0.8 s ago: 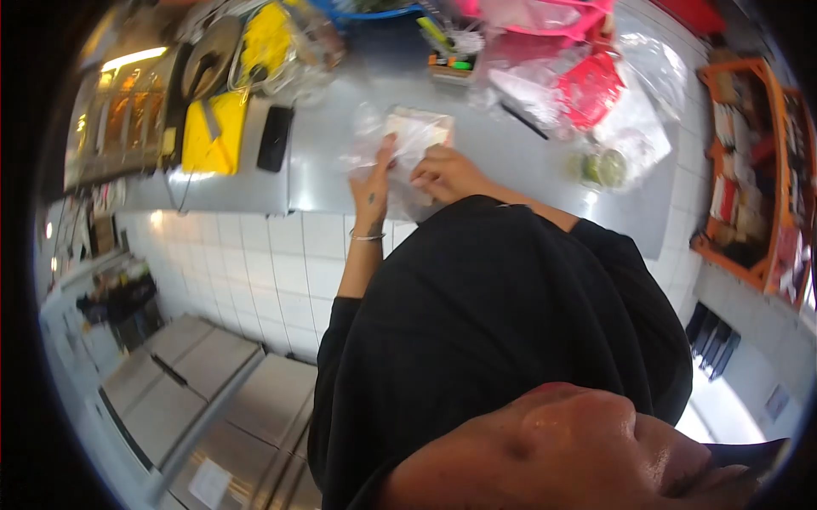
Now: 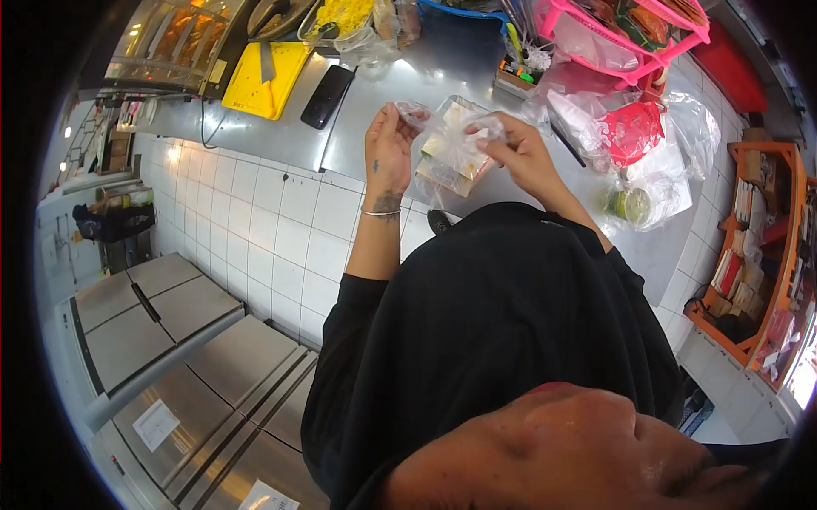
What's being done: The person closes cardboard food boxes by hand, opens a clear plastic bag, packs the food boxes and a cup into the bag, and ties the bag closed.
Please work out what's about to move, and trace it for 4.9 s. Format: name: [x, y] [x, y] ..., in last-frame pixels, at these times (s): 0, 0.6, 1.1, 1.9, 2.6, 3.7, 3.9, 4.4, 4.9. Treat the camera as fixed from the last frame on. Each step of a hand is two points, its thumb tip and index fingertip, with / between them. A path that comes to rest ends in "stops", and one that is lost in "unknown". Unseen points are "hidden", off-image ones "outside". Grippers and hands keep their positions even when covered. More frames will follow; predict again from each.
clear plastic bag with cardboard food boxes: [453, 149] [494, 140] [514, 137] [510, 133] [508, 136] [488, 114] [463, 124] [457, 122] [475, 111]
bagged cup of green drink: [629, 204] [629, 204] [629, 204] [633, 209] [631, 209] [589, 178] [548, 175] [511, 170] [513, 174]
left hand: [395, 106]/[411, 106] [468, 124]/[449, 101] [501, 108]/[504, 89] [500, 101]/[503, 87] [500, 105]/[505, 90] [533, 140]/[536, 125] [541, 150]/[545, 141] [518, 153]/[518, 118] [484, 165]/[501, 105]
right hand: [476, 147]/[469, 142] [686, 214]/[692, 193] [686, 218]/[692, 204] [672, 229]/[673, 231] [703, 203]/[701, 202] [611, 165]/[612, 157] [560, 146]/[564, 141] [526, 133]/[538, 120] [554, 69]/[551, 51]

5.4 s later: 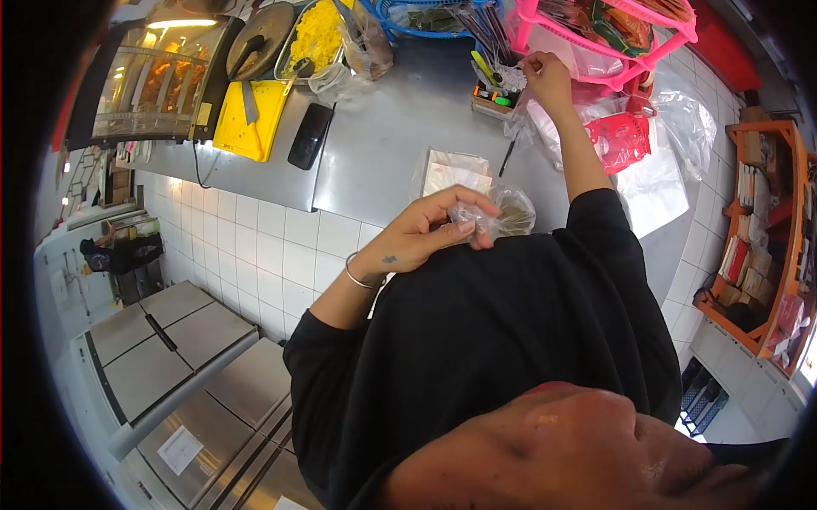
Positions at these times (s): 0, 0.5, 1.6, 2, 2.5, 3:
clear plastic bag with cardboard food boxes: [456, 178] [449, 189] [453, 193] [445, 193] [427, 192] [431, 201]
bagged cup of green drink: [511, 213] [500, 206] [497, 213] [493, 216] [469, 227] [476, 224]
thin white plastic tie: hidden [582, 69] [518, 175] [482, 179] [439, 200] [454, 172]
left hand: [473, 229]/[495, 202] [448, 203]/[454, 130] [467, 182]/[446, 132] [454, 189]/[440, 140] [434, 204]/[416, 145] [445, 187]/[440, 168]
right hand: [520, 63]/[526, 62] [580, 68]/[582, 67] [508, 184]/[501, 168] [496, 184]/[489, 175] [451, 202]/[450, 195] [466, 189]/[467, 183]

